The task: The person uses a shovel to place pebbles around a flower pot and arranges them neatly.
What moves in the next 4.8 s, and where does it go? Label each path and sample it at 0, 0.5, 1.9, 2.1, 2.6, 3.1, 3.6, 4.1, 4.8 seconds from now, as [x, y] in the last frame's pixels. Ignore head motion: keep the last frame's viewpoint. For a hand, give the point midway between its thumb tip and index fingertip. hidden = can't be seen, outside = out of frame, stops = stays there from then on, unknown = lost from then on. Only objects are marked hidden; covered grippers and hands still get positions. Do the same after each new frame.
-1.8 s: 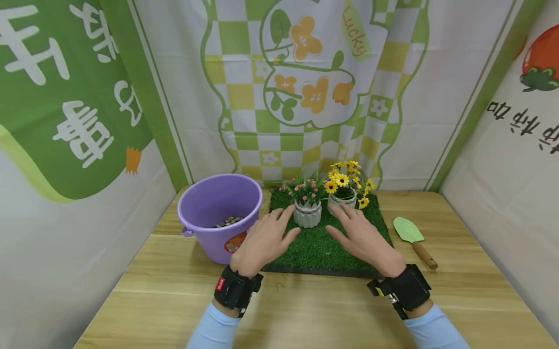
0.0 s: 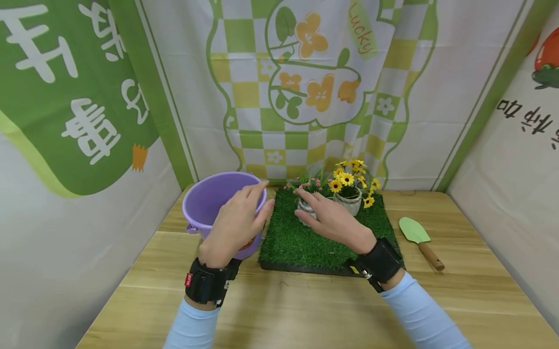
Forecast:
left hand: [263, 191] [242, 181] [190, 180] [185, 179] [178, 184] [175, 186] [182, 190] stops
right hand: [290, 201] [281, 197] [263, 189] [261, 188] [260, 185] [261, 185] [256, 188] [254, 191] [251, 197]

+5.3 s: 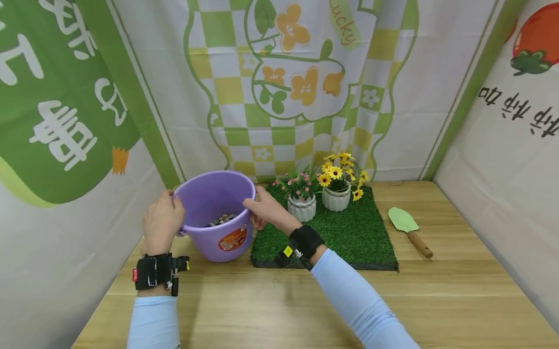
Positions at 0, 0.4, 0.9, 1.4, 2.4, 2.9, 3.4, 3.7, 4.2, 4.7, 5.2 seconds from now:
purple plastic bucket with pebbles: [216, 215] [216, 216] [216, 216] [216, 217] [223, 217] [225, 220] [231, 228] [234, 232] [237, 243] stops
left hand: [169, 194] [170, 202] [169, 202] [169, 204] [175, 197] [177, 198] [179, 206] [182, 211] [187, 223] [187, 223] [186, 213]
right hand: [239, 196] [240, 199] [243, 197] [243, 198] [252, 197] [257, 198] [261, 203] [262, 208] [264, 218] [264, 219] [279, 216]

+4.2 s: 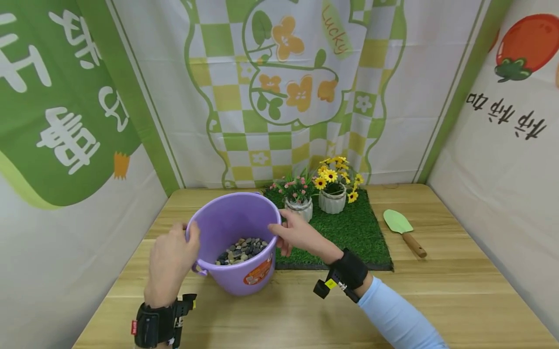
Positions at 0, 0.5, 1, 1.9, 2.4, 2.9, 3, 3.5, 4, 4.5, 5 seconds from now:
left hand: [187, 224] [187, 224] [186, 215] [189, 202] [189, 203] [196, 202] [198, 202] [197, 208] stops
right hand: [262, 218] [261, 220] [276, 216] [318, 210] [337, 205] [359, 202] [363, 203] [381, 209] [395, 220] [394, 229] [392, 238]

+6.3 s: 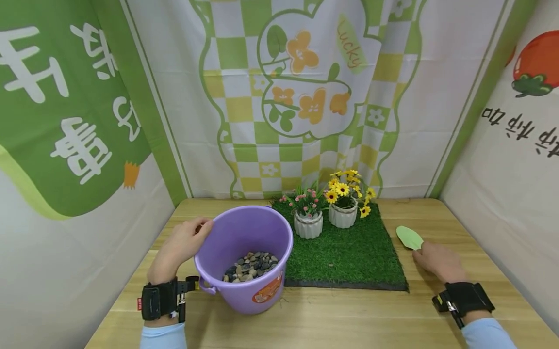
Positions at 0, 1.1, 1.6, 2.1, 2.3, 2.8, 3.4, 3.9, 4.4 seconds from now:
green shovel with wooden handle: [419, 249] [422, 245] [424, 240] [423, 229] [421, 228] [418, 223] [408, 216] [404, 209] [402, 206]
right hand: [409, 256] [413, 251] [413, 246] [413, 236] [411, 235] [408, 230] [400, 225] [399, 219] [396, 214]

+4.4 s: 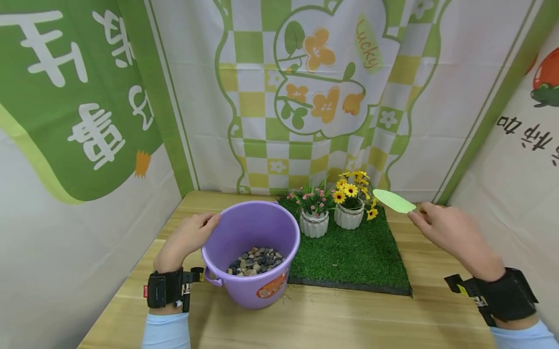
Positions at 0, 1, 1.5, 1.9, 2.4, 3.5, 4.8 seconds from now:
green shovel with wooden handle: [412, 210] [373, 210] [357, 205] [340, 205] [318, 210] [297, 230] [283, 257]
right hand: [404, 218] [371, 216] [358, 211] [346, 210] [320, 214] [300, 222] [281, 241]

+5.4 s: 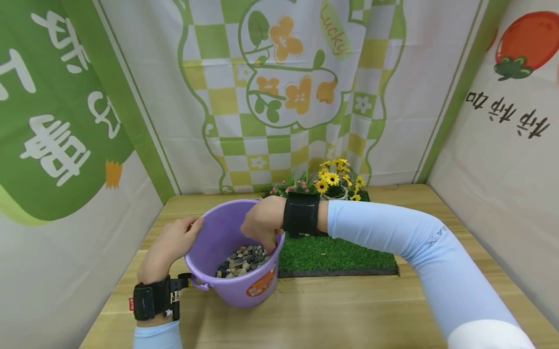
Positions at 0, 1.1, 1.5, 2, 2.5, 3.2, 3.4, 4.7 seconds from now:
green shovel with wooden handle: [266, 256] [259, 258] [256, 258] [252, 260] [251, 260] [244, 256] [242, 255] [241, 248]
right hand: [265, 240] [256, 253] [255, 254] [252, 256] [254, 258] [250, 250] [249, 250] [247, 238]

